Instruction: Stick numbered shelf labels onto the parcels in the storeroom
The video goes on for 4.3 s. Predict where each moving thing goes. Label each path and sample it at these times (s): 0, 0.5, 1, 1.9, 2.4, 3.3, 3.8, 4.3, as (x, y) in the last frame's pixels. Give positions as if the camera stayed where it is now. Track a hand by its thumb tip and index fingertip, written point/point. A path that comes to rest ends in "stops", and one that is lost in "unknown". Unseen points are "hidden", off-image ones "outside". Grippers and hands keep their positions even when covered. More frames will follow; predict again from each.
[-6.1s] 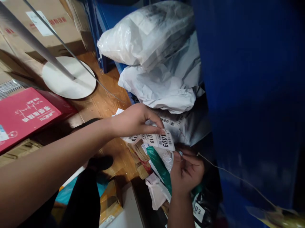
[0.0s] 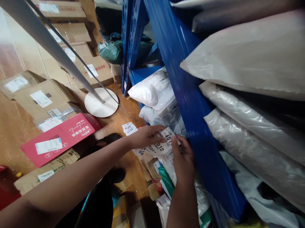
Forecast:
strip of numbered labels: (153, 148) (163, 145) (160, 150) (146, 110) (147, 109) (148, 111) (148, 116) (113, 157)
number label 4012: (159, 147) (163, 147) (164, 144) (150, 101) (153, 103) (154, 103) (156, 102) hidden
left hand: (167, 139)/(166, 138) (172, 134)/(170, 136) (168, 133)/(160, 141) (148, 98)/(144, 102) (149, 98)/(145, 104) (153, 100)/(148, 107) (153, 105)/(141, 113) (114, 150)/(97, 161)

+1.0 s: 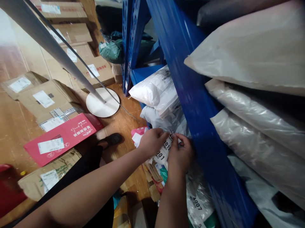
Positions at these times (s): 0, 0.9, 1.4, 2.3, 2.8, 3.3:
strip of numbered labels: (162, 152) (147, 110) (148, 109) (150, 111) (149, 116) (113, 158)
number label 4012: (166, 145) (152, 101) (154, 103) (156, 103) (158, 102) hidden
left hand: (170, 134)/(162, 142) (149, 97)/(145, 102) (150, 98)/(146, 104) (154, 99)/(150, 107) (155, 105)/(143, 113) (114, 151)/(97, 163)
right hand: (176, 134)/(173, 135) (159, 110)/(156, 104) (164, 106)/(163, 102) (162, 101)/(160, 102) (165, 100)/(163, 103) (153, 110)/(158, 102)

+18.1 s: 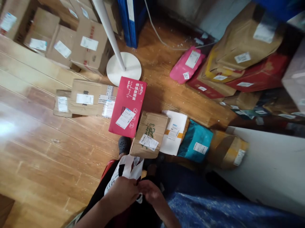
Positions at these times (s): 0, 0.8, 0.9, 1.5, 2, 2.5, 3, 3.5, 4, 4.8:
strip of numbered labels: (128, 171) (119, 211) (111, 210) (62, 157) (71, 166) (88, 164) (91, 157) (86, 147) (82, 141) (75, 142)
number label 4005: hidden (130, 206) (122, 205) (61, 172) (85, 191) (116, 150) hidden hidden hidden hidden
number label 4006: hidden (128, 227) outside hidden hidden (95, 180) (97, 172) (88, 157) (79, 148) (107, 123)
number label 4007: hidden hidden hidden hidden hidden (88, 194) hidden hidden hidden (74, 145)
left hand: (137, 193)/(136, 197) (123, 211)/(121, 217) (118, 208)/(116, 212) (55, 174)/(61, 174) (80, 190)/(80, 196) (95, 176)/(88, 186) (96, 167)/(92, 176) (85, 153)/(89, 159) (79, 146)/(82, 151) (73, 140)/(72, 150)
right hand: (147, 192)/(138, 186) (137, 210)/(130, 200) (126, 211)/(124, 198) (58, 175)/(66, 174) (88, 194)/(92, 195) (115, 151)/(118, 152) (129, 131)/(127, 132) (106, 136)/(104, 141) (79, 145)/(82, 145) (107, 122)/(108, 123)

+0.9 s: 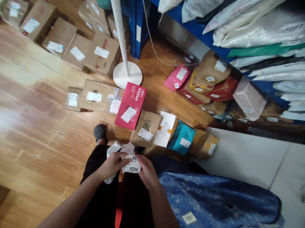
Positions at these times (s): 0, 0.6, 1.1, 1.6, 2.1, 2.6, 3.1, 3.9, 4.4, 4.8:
strip of numbered labels: (128, 160) (87, 135) (93, 142) (100, 145) (100, 142) (98, 133) (96, 129) (90, 129) (91, 129) (83, 125)
number label 4005: (134, 158) (88, 145) (106, 155) (121, 138) hidden hidden hidden hidden hidden hidden
number label 4006: (133, 169) hidden hidden (107, 156) (107, 152) (101, 139) (94, 133) (111, 118) hidden hidden
number label 4007: hidden hidden hidden (103, 164) hidden hidden hidden (89, 130) (90, 131) (85, 127)
left hand: (132, 158)/(129, 164) (84, 145)/(87, 147) (104, 154)/(103, 158) (106, 153)/(101, 160) (106, 148)/(103, 155) (100, 136)/(101, 141) (95, 132)/(95, 136) (89, 126)/(88, 135) (88, 128)/(89, 135) (82, 125)/(85, 131)
right hand: (137, 158)/(135, 155) (87, 146)/(91, 146) (109, 157)/(111, 159) (120, 138)/(123, 139) (130, 125)/(128, 126) (114, 126)/(112, 130) (94, 131)/(96, 131) (112, 117)/(112, 118) unknown

